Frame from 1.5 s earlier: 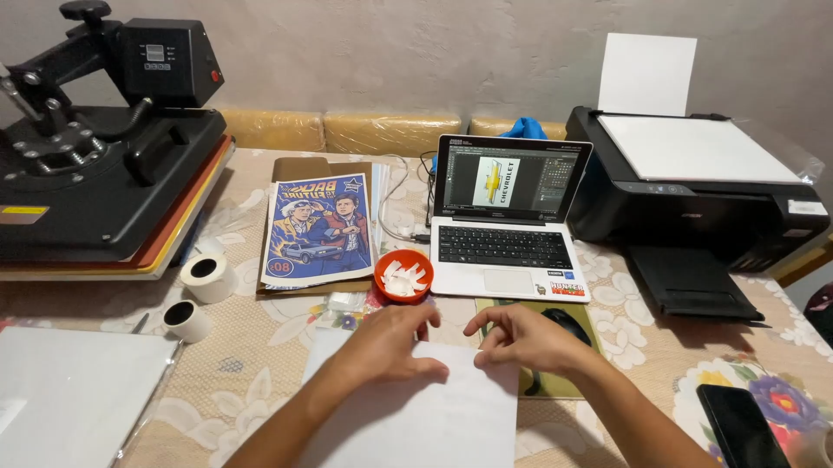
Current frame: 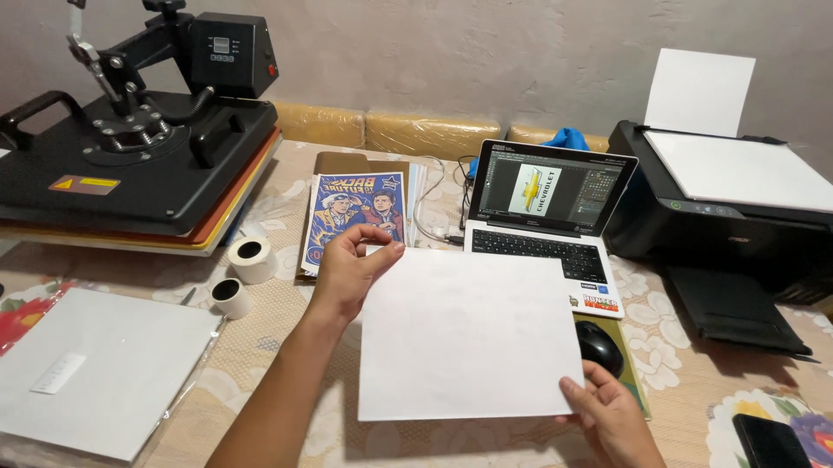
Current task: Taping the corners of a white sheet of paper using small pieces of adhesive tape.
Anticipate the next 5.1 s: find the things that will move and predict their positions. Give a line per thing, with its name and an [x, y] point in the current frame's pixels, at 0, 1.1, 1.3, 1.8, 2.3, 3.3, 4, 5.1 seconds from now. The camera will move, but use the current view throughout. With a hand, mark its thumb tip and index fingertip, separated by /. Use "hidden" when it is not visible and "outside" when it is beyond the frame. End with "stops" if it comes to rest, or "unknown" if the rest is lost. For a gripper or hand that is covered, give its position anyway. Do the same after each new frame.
white sheet of paper: [469, 335] [471, 386] [464, 388] [460, 392] [463, 379] stops
small strip of adhesive tape: hidden hidden hidden hidden hidden [491, 292] [523, 305] [523, 311]
left hand: [401, 248]/[387, 242] [415, 375]/[411, 337] [413, 370]/[404, 347] [404, 329]/[395, 330] [441, 269]/[438, 267] [489, 293]/[492, 290] [516, 316]/[521, 314] [518, 314]/[527, 311]
right hand: [564, 385]/[560, 370] [532, 340]/[537, 321] [521, 337]/[526, 322] [509, 354]/[521, 330] [514, 355]/[520, 335] [495, 302]/[496, 294] [540, 316]/[531, 303] [528, 314]/[530, 307]

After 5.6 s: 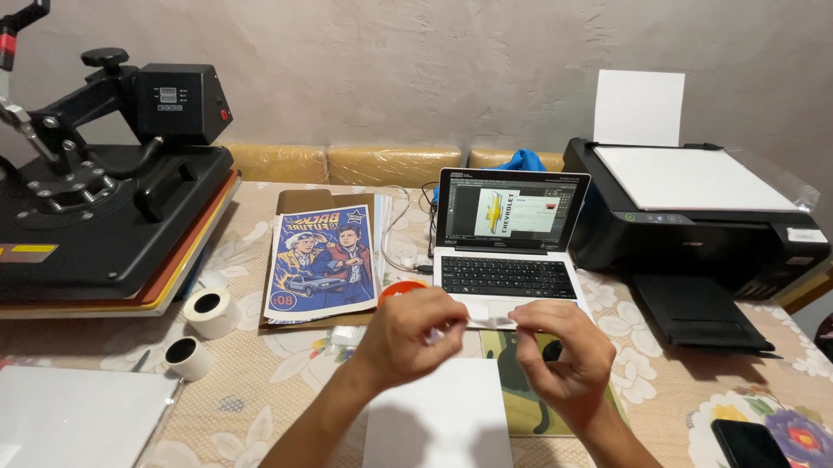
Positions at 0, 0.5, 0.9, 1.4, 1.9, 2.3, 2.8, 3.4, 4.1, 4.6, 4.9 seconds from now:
small strip of adhesive tape: [502, 321] [498, 380] [503, 374] [506, 370] [506, 369] [508, 345] [495, 348] [490, 350] [484, 354] stops
white tape backing strip: [476, 319] [405, 244] [408, 306] hidden hidden hidden hidden hidden hidden hidden hidden
left hand: [457, 321]/[460, 323] [398, 248]/[402, 248] [414, 257]/[424, 259] [454, 406]/[444, 363] [459, 414]/[447, 369] [468, 383]/[460, 370] [480, 380]/[474, 363] [477, 376]/[479, 359] [475, 369]/[474, 351] [474, 377]/[475, 358] [472, 376]/[476, 360]
right hand: [523, 326]/[518, 321] [508, 374]/[503, 374] [512, 371]/[509, 374] [514, 366]/[516, 368] [514, 366]/[513, 370] [522, 340]/[516, 342] [500, 346]/[497, 344] [495, 348]/[492, 348] [489, 361]/[481, 352] [486, 347]/[476, 326] [485, 358]/[476, 331]

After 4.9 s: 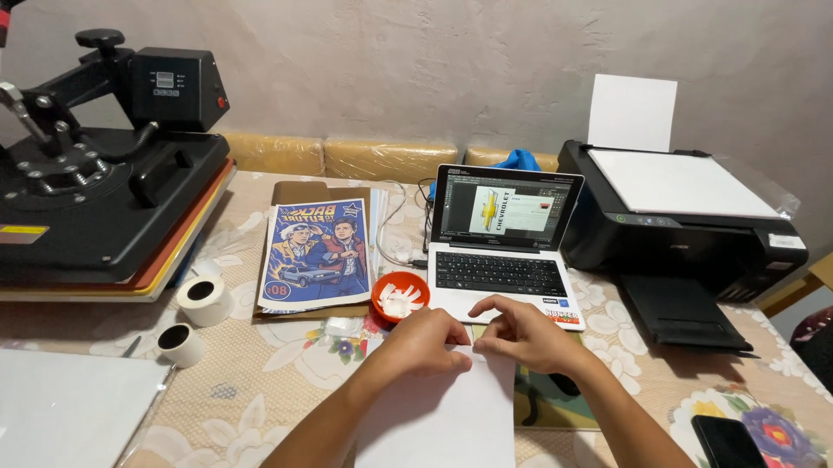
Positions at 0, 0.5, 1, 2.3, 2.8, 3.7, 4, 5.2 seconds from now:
white sheet of paper: [435, 413] [434, 415] [438, 416] [451, 407] [450, 417] [450, 403] stops
left hand: [465, 364]/[468, 349] [466, 365]/[470, 348] [467, 364]/[468, 347] [398, 352]/[407, 339] [394, 364]/[397, 351] [381, 287]/[388, 299] [390, 290]/[395, 289] [388, 290]/[397, 277]
right hand: [478, 348]/[469, 322] [479, 363]/[473, 330] [483, 347]/[475, 327] [498, 343]/[500, 317] [498, 350]/[498, 330] [494, 364]/[497, 343] [496, 362]/[497, 347] [500, 351]/[502, 338]

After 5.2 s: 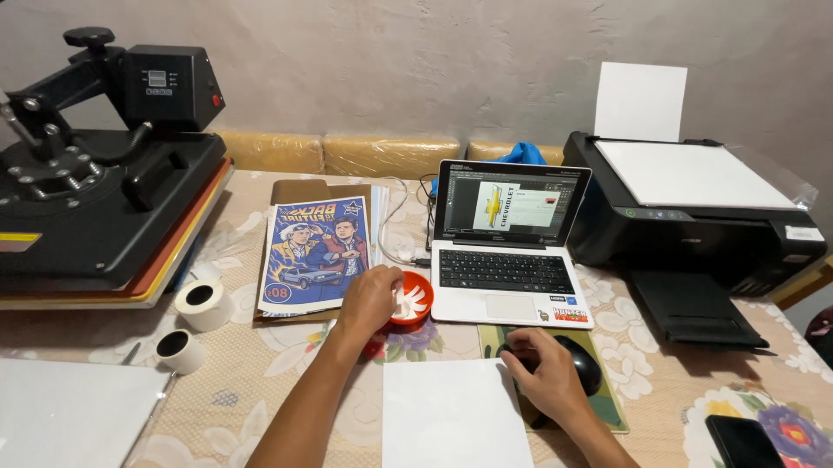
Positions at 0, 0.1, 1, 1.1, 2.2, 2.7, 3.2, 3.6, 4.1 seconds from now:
small strip of adhesive tape: hidden [398, 291] [459, 298] [467, 308] [479, 343] [479, 348] [513, 307] [497, 366] [496, 362]
white tape backing strip: hidden hidden hidden hidden hidden hidden [476, 320] [392, 294] hidden
left hand: [389, 293]/[399, 280] [394, 289]/[402, 282] [454, 299]/[444, 294] [465, 319]/[460, 318] [477, 351]/[478, 349] [474, 344]/[480, 346] [455, 331]/[462, 329] [402, 250]/[408, 256] [425, 278]/[423, 280]
right hand: [505, 355]/[507, 342] [504, 353]/[507, 340] [469, 306]/[461, 297] [475, 300]/[471, 289] [496, 349]/[488, 332] [491, 356]/[482, 336] [537, 314]/[529, 298] [508, 360]/[505, 354] [507, 357]/[505, 359]

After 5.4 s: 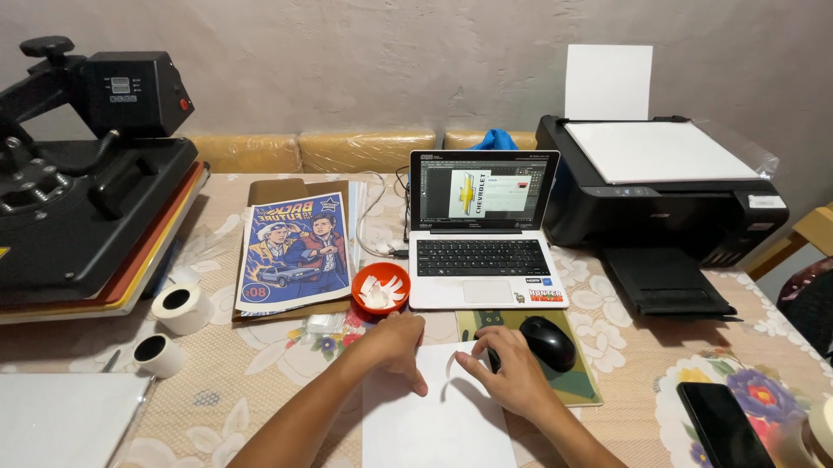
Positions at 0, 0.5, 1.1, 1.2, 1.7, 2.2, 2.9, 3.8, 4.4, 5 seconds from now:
white sheet of paper: [436, 411] [433, 409] [430, 402] [430, 398] [435, 392] [432, 391] [434, 393] [431, 389] [425, 389] [430, 383]
small strip of adhesive tape: [452, 360] [453, 323] [423, 320] [421, 319] [423, 310] [415, 316] [416, 321] [404, 326] stops
left hand: [427, 398]/[415, 349] [418, 369]/[423, 336] [404, 369]/[397, 330] [394, 366]/[392, 335] [408, 346]/[407, 337] [406, 345]/[402, 342] [409, 350]/[413, 341] [401, 350]/[407, 334] [397, 348]/[403, 330] [400, 348]/[392, 332]
right hand: [460, 356]/[478, 362] [464, 317]/[467, 313] [431, 319]/[423, 303] [430, 317]/[422, 301] [429, 305]/[426, 297] [421, 314]/[408, 309] [417, 316]/[403, 309] [418, 335]/[405, 322] [415, 333]/[407, 322] [404, 327]/[390, 309]

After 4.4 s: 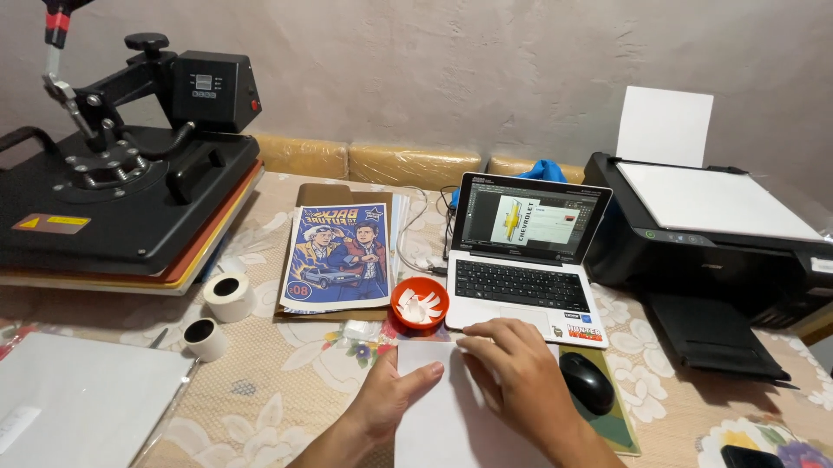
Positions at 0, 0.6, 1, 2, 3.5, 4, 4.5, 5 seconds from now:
white sheet of paper: [469, 413] [474, 408] [473, 411] [449, 386] [449, 404] [466, 428] stops
left hand: [441, 367]/[446, 350] [441, 367]/[434, 350] [443, 367]/[433, 352] [388, 320]/[370, 309] [347, 386]/[343, 383] [373, 429]/[358, 424] [400, 306]/[398, 315] [399, 306]/[412, 311]
right hand: [466, 355]/[459, 343] [451, 347]/[438, 327] [446, 354]/[441, 330] [522, 445]/[524, 429] [547, 415]/[540, 350] [557, 463]/[551, 412] [539, 387]/[541, 372] [532, 397]/[537, 387]

